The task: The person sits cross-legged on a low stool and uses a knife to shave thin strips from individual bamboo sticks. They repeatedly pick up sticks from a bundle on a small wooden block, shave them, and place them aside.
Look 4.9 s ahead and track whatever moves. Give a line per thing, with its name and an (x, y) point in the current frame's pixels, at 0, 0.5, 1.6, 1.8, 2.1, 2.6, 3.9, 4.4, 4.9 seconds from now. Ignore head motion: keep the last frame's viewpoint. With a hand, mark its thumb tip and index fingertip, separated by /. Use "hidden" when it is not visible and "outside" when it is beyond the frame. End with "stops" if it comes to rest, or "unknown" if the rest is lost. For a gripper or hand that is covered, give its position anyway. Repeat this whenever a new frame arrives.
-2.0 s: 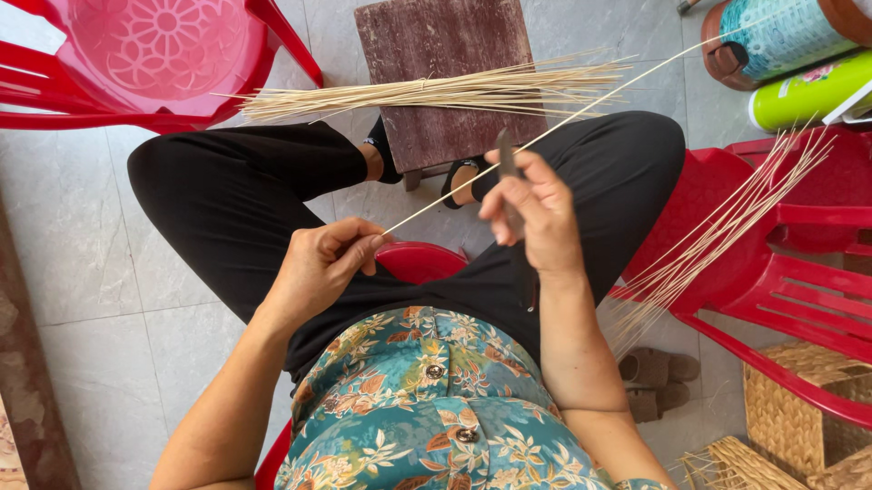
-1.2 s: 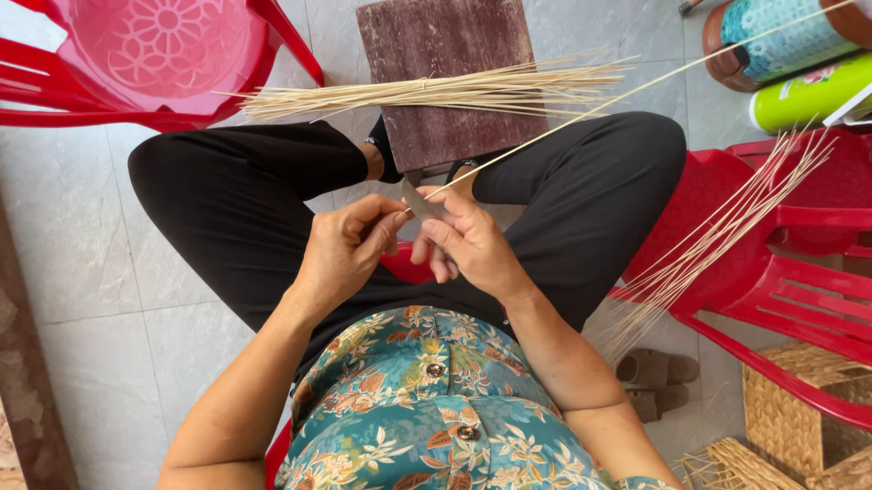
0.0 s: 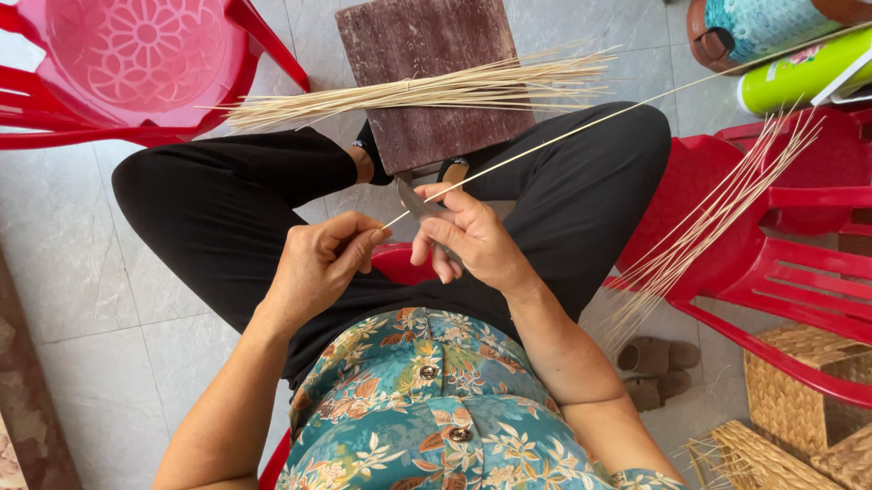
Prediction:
knife with black handle: (452, 245) (468, 242) (481, 241) (519, 223) (500, 225) (516, 221) (484, 259) (516, 239) (718, 283)
thin bamboo stick: (606, 117) (575, 138) (573, 140) (578, 131) (587, 111) (606, 114) (581, 85) (550, 115) (771, 219)
left hand: (377, 232)/(384, 234) (382, 237)/(388, 234) (374, 249)/(380, 245) (364, 253)/(370, 245) (402, 240)/(408, 218) (390, 231)/(395, 225) (413, 242)/(423, 254) (439, 229)/(453, 238) (428, 204)/(436, 197)
right hand: (431, 223)/(415, 196) (451, 211)/(432, 198) (468, 205)/(450, 190) (509, 181)/(491, 171) (485, 187)/(468, 174) (507, 182)/(491, 168) (465, 223)/(447, 198) (491, 198)/(479, 183) (728, 239)/(725, 232)

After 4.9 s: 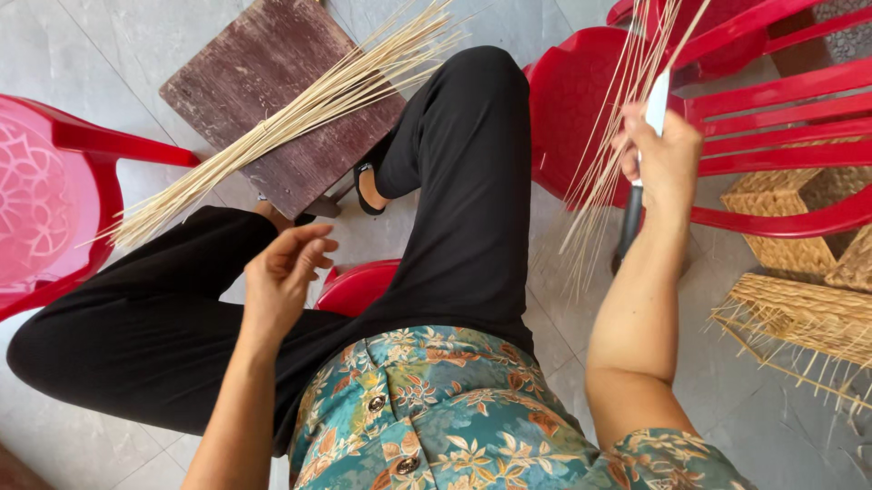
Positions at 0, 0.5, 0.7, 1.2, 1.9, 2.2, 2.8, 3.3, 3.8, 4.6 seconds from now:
knife with black handle: (642, 166) (642, 165) (547, 104) (392, 140) (402, 127) (400, 125) (363, 155) (367, 141) (400, 110) (347, 210)
thin bamboo stick: hidden hidden hidden hidden (264, 100) (266, 72) (258, 124) (256, 168) (218, 254) (263, 218)
left hand: (319, 242)/(327, 228) (248, 198)/(244, 189) (262, 171)/(256, 170) (244, 149)/(234, 153) (230, 134)/(230, 134) (216, 117)/(212, 115) (266, 92)/(259, 93) (233, 199)/(237, 204) (175, 322)/(188, 317) (238, 277)/(250, 280)
right hand: (631, 119)/(626, 112) (661, 103)/(640, 102) (551, 45)/(534, 68) (360, 80)/(339, 89) (381, 57)/(356, 69) (379, 55)/(353, 64) (329, 116)/(302, 73) (337, 96)/(311, 79) (379, 51)/(358, 29) (298, 184)/(272, 162)

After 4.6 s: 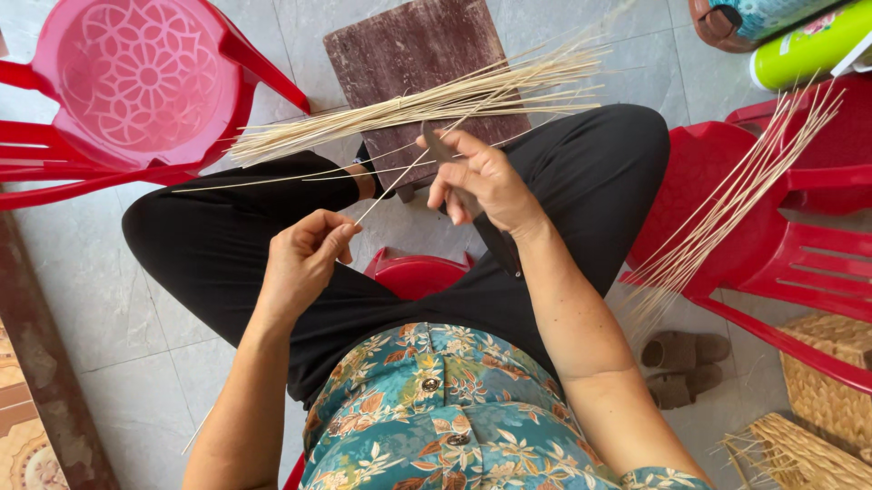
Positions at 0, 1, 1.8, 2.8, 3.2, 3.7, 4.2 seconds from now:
knife with black handle: (470, 204) (529, 170) (525, 164) (443, 228) (526, 176) (451, 226) (508, 188)
thin bamboo stick: (395, 182) (339, 143) (396, 181) (476, 110) (498, 120) (476, 109) (479, 108)
left hand: (349, 224)/(354, 231) (264, 240)/(272, 239) (305, 245)/(311, 247) (360, 224)/(365, 227) (337, 238)/(342, 243) (370, 220)/(374, 224) (357, 221)/(362, 224)
right hand: (443, 165)/(424, 138) (522, 126)/(513, 75) (523, 115)/(514, 88) (413, 191)/(398, 170) (522, 124)/(518, 85) (422, 192)/(406, 173) (495, 136)/(491, 99)

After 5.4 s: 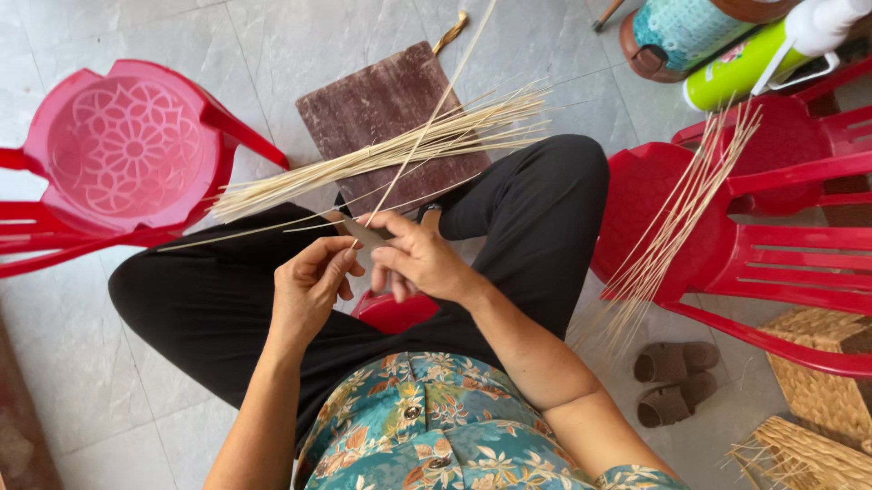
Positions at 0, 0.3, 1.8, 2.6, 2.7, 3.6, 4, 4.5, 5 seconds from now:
knife with black handle: (398, 261) (399, 258) (455, 269) (459, 278) (472, 260) (471, 265) (526, 228) (522, 227) (455, 278)
thin bamboo stick: (429, 122) (440, 117) (495, 101) (502, 128) (498, 125) (486, 110) (498, 155) (504, 168) (511, 119)
left hand: (349, 255)/(358, 247) (342, 260)/(353, 259) (364, 266)/(368, 260) (379, 262)/(374, 257) (368, 265)/(364, 259) (359, 279)/(356, 274) (340, 288)/(340, 283) (339, 285)/(336, 279) (378, 267)/(374, 259)
right hand: (380, 248)/(363, 217) (378, 247)/(362, 219) (426, 227)/(411, 209) (427, 238)/(413, 215) (446, 217)/(432, 194) (443, 225)/(429, 193) (510, 177)/(500, 144) (508, 182)/(497, 158) (426, 245)/(408, 222)

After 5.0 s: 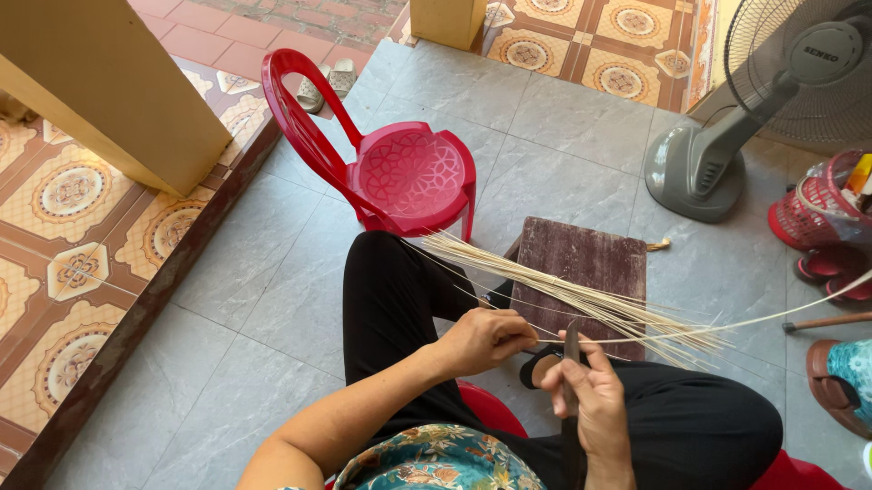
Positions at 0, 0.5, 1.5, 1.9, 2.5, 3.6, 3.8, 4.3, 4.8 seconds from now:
knife with black handle: (570, 404) (683, 422) (566, 407) (634, 405) (645, 388) (616, 374) (590, 369) (590, 372) (605, 374)
thin bamboo stick: (715, 328) (694, 361) (700, 336) (678, 341) (723, 339) (641, 321) (628, 310) (627, 314) (604, 291)
left hand: (531, 346)/(531, 339) (494, 333)/(493, 330) (515, 344)/(517, 337) (483, 321)/(483, 317) (487, 308)/(490, 301) (522, 308)/(527, 273) (555, 329)/(566, 311) (551, 321)/(561, 319) (538, 305)/(548, 303)
right hand: (568, 361)/(563, 335) (709, 378)/(713, 351) (565, 364)/(560, 338) (645, 359)/(646, 332) (665, 351)/(673, 324) (626, 339)/(624, 309) (595, 333)/(591, 305) (597, 337)/(587, 311) (606, 341)/(603, 321)

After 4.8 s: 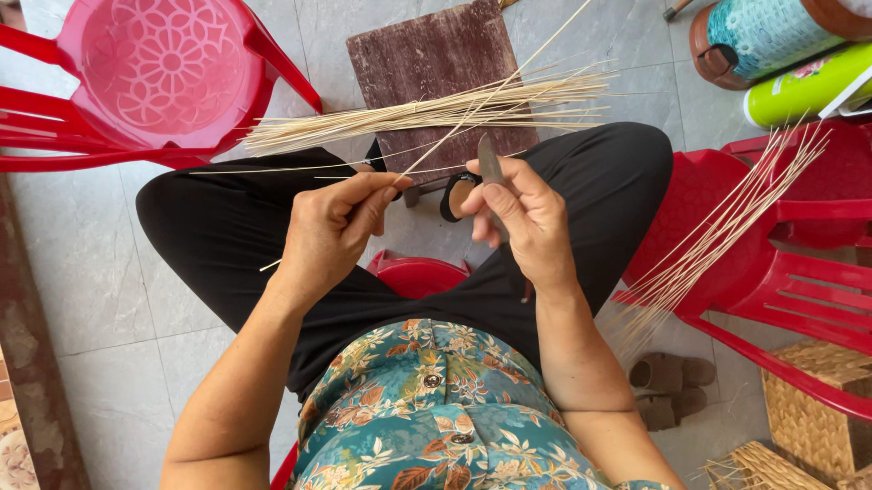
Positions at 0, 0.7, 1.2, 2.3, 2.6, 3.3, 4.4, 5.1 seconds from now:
knife with black handle: (504, 218) (507, 205) (498, 229) (482, 231) (538, 200) (494, 223) (516, 219) (506, 219)
thin bamboo stick: (456, 128) (460, 145) (479, 140) (507, 148) (530, 148) (509, 151) (467, 151) (489, 156)
left hand: (393, 192)/(405, 181) (395, 197)/(400, 182) (395, 206)/(410, 201) (398, 222)/(413, 218) (374, 227)/(392, 226) (380, 231)/(395, 229) (371, 220)/(386, 219) (377, 221)/(392, 224)
right hand: (487, 184)/(478, 158) (496, 169)/(496, 123) (481, 200)/(475, 150) (466, 196)/(448, 174) (533, 157)/(517, 131) (481, 188)/(462, 167) (503, 180)/(492, 132) (491, 181)/(473, 156)

